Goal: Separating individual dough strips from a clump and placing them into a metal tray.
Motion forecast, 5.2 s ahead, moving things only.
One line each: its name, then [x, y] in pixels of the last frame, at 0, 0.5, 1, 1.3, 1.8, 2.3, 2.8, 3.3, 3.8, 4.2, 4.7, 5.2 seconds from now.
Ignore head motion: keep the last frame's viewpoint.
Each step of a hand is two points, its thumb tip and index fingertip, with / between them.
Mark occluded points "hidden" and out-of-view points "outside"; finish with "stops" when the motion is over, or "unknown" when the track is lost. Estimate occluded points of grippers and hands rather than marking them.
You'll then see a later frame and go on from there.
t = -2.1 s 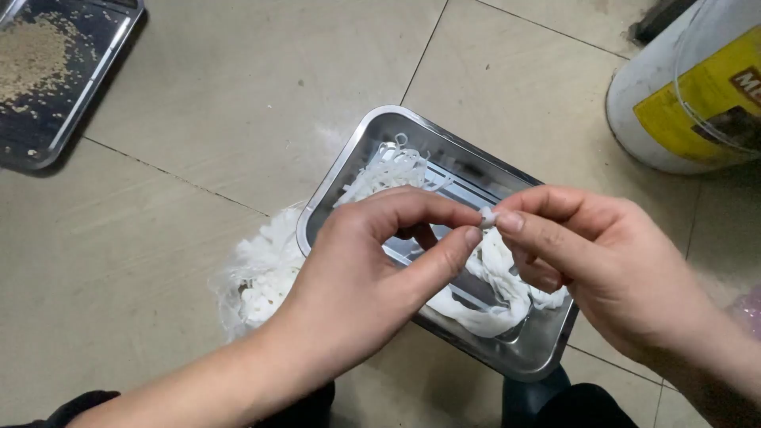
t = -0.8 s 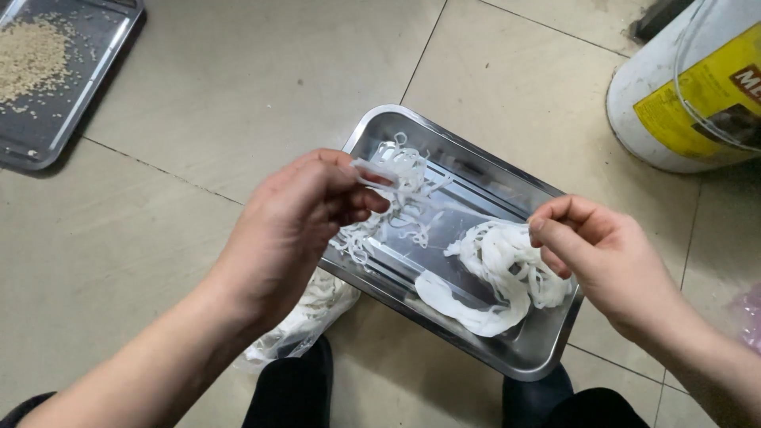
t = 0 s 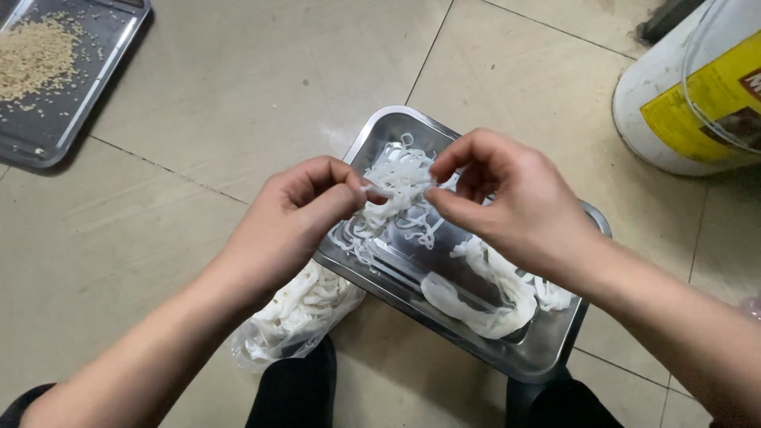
thin white dough strip: [392, 191] [384, 208] [390, 215] [386, 215] [393, 210] [416, 205] [396, 183] [363, 166] [344, 193] [394, 195] hidden hidden
left hand: [363, 189]/[364, 199] [379, 210]/[375, 220] [385, 214]/[383, 229] [380, 217]/[379, 231] [371, 213]/[383, 225] [315, 179]/[322, 190] [266, 148]/[273, 152] [167, 110]/[175, 114] [319, 173]/[320, 176] [349, 235]/[381, 220] [342, 236]/[345, 238] [370, 255]/[376, 224]
right hand: [428, 194]/[435, 180] [399, 208]/[385, 190] [406, 211]/[404, 213] [393, 221]/[391, 214] [417, 206]/[420, 212] [516, 238]/[519, 241] [542, 229]/[546, 227] [555, 235]/[563, 234] [541, 204]/[550, 206] [449, 188]/[427, 168] [441, 184]/[419, 162] [515, 325]/[513, 313]

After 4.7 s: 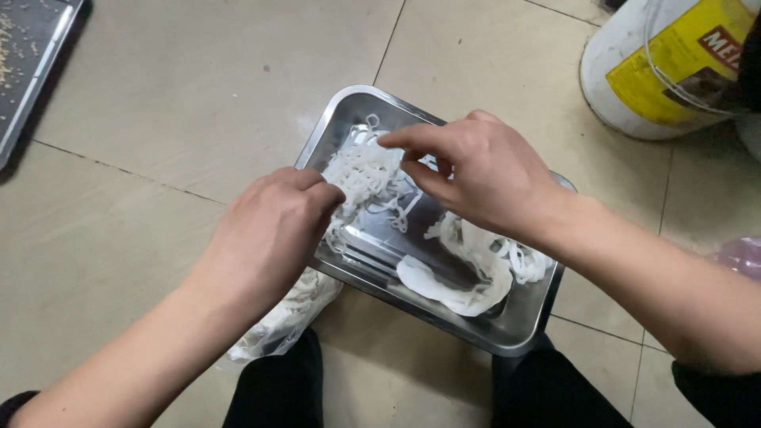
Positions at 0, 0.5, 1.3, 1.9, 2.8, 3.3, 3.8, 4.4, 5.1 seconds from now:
large white dough clump: [478, 276] [468, 282] [468, 283] [479, 269] [498, 288] [500, 297] [481, 252] [545, 204] [405, 198]
thin white dough strip: hidden hidden hidden [516, 242] [364, 190] [356, 165] hidden hidden hidden
left hand: [310, 226]/[313, 228] [339, 243]/[342, 211] [474, 320]/[483, 270] [454, 297]/[462, 269] [471, 345]/[510, 354] [488, 373]/[518, 386] [435, 249]/[446, 256] [414, 205]/[418, 185] [386, 219]/[404, 207]
right hand: [405, 164]/[381, 143] [491, 299]/[488, 287] [490, 289]/[489, 275] [568, 238]/[558, 236] [396, 172]/[360, 175] [370, 161]/[372, 152] [516, 257]/[470, 247] [617, 163]/[583, 145] [497, 200]/[483, 180]

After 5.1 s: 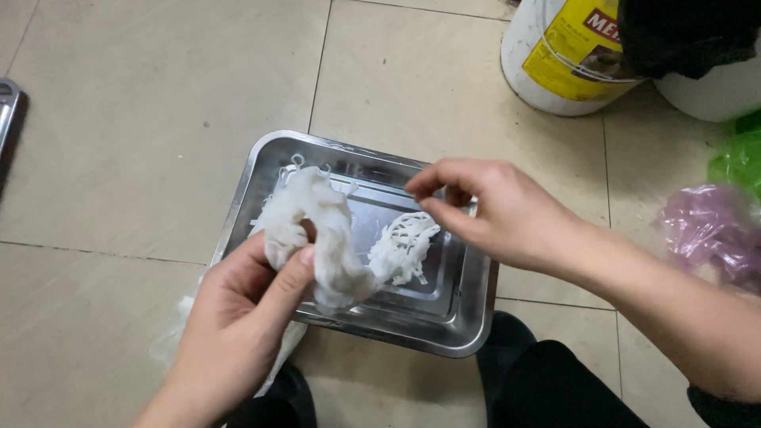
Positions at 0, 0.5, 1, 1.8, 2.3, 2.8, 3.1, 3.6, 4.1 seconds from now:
large white dough clump: [319, 235] [104, 310] [30, 346] [249, 323] hidden hidden hidden hidden hidden
small tangle of dough strips: [404, 247] [414, 249] [405, 249] [406, 252] [406, 252] [406, 256] [418, 244] [430, 233] [582, 205]
left hand: [310, 257]/[331, 240] [54, 212]/[104, 154] outside [234, 353]/[254, 334] [246, 337]/[260, 334] [369, 244]/[378, 239] [392, 250]/[406, 223] [413, 269]/[403, 254] [378, 264]/[375, 251]
right hand: [425, 211]/[410, 194] [443, 237]/[443, 224] [399, 267]/[390, 254] [431, 260]/[417, 252] [434, 238]/[429, 234] [407, 232]/[407, 223] [434, 227]/[430, 220] [474, 217]/[467, 200] [717, 85]/[700, 66]

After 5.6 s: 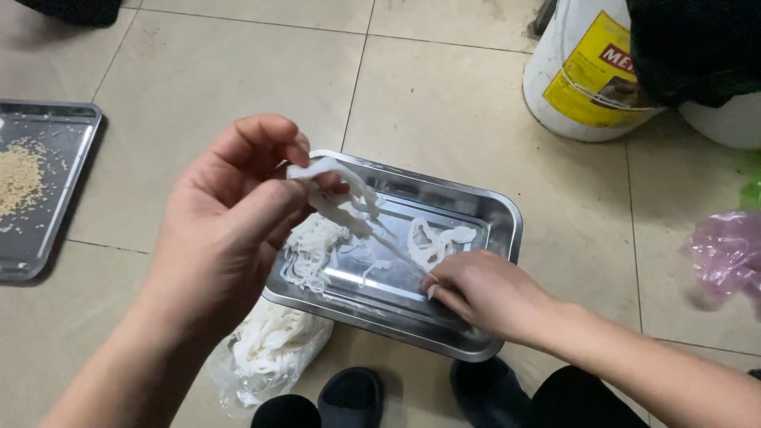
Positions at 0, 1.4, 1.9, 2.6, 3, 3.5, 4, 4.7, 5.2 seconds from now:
small tangle of dough strips: [438, 244] [365, 278] stops
flat white dough strip: [351, 202] [313, 210] [350, 217] [348, 207] [331, 192] [270, 196] [324, 218] [333, 225] [335, 231]
left hand: [305, 189]/[297, 139] [254, 189]/[239, 155] [327, 255]/[337, 228] [337, 213]/[347, 203] [283, 189]/[299, 180] [260, 195]/[262, 178] [309, 215]/[312, 194] [338, 230]/[330, 196] [340, 239]/[326, 194]
right hand: [429, 288]/[431, 294] [386, 238]/[384, 239] [370, 202]/[364, 200] [381, 198]/[372, 194] [407, 184]/[400, 179] [488, 231]/[481, 235] [447, 258]/[457, 254] [358, 237]/[368, 243] [362, 237]/[368, 249]

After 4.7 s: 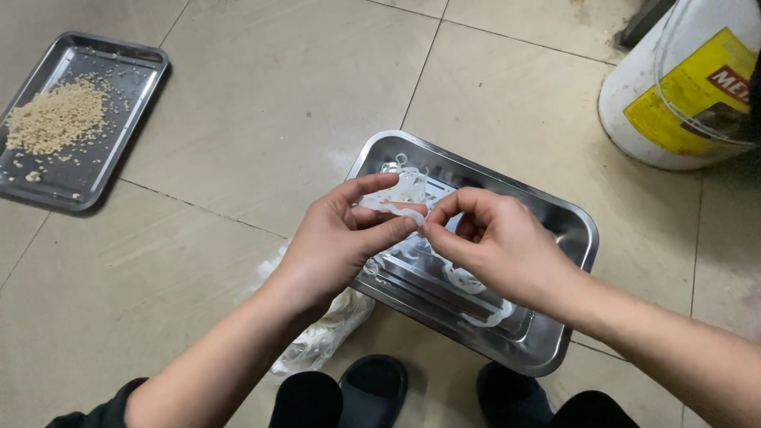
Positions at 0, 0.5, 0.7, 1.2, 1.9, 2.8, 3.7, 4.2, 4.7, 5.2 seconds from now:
flat white dough strip: [402, 213] [401, 219] [402, 217] [407, 221] [391, 223] [396, 202] [402, 194] hidden hidden hidden
left hand: [414, 220]/[402, 182] [411, 229]/[396, 180] [414, 228]/[394, 175] [391, 230]/[369, 171] [387, 226]/[359, 176] [342, 221]/[353, 174] [359, 233]/[374, 198] [374, 229]/[398, 209] [393, 250]/[411, 230] [421, 266]/[436, 248]
right hand: [424, 230]/[432, 238] [427, 230]/[430, 243] [425, 230]/[426, 247] [458, 196]/[462, 202] [406, 221]/[398, 220] [446, 199]/[440, 185] [435, 186]/[423, 174] [438, 201]/[413, 169] [447, 279]/[461, 272] [460, 281]/[468, 274]

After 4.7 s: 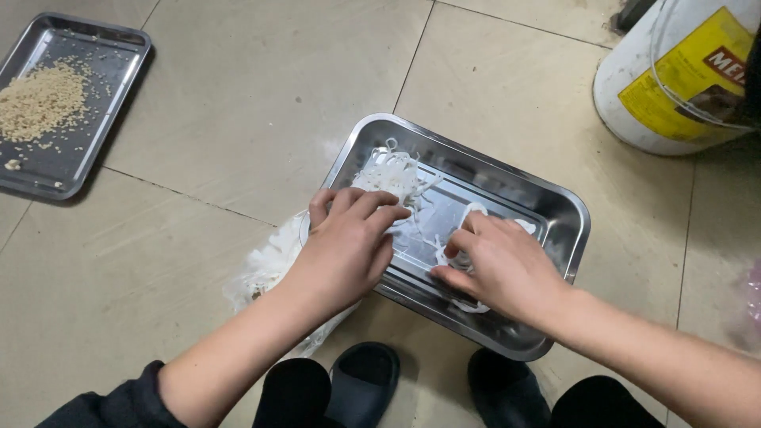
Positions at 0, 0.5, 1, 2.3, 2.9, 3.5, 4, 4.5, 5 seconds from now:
small tangle of dough strips: [466, 252] [466, 252] [488, 243] [484, 240] stops
long white dough strip: hidden hidden [481, 236] [481, 232] [528, 217] [511, 201] [445, 154] [424, 261] [393, 152]
left hand: [386, 238]/[405, 218] [414, 254]/[430, 236] [463, 251]/[470, 228] [437, 243]/[446, 249] [348, 229]/[343, 229] [363, 268]/[361, 274] [441, 301]/[439, 322] [441, 299]/[435, 314] [450, 287]/[453, 293]
right hand: [441, 267]/[455, 260] [454, 268]/[462, 261] [496, 233]/[494, 236] [523, 216]/[523, 215] [583, 181]/[582, 186] [574, 113]/[582, 113] unknown

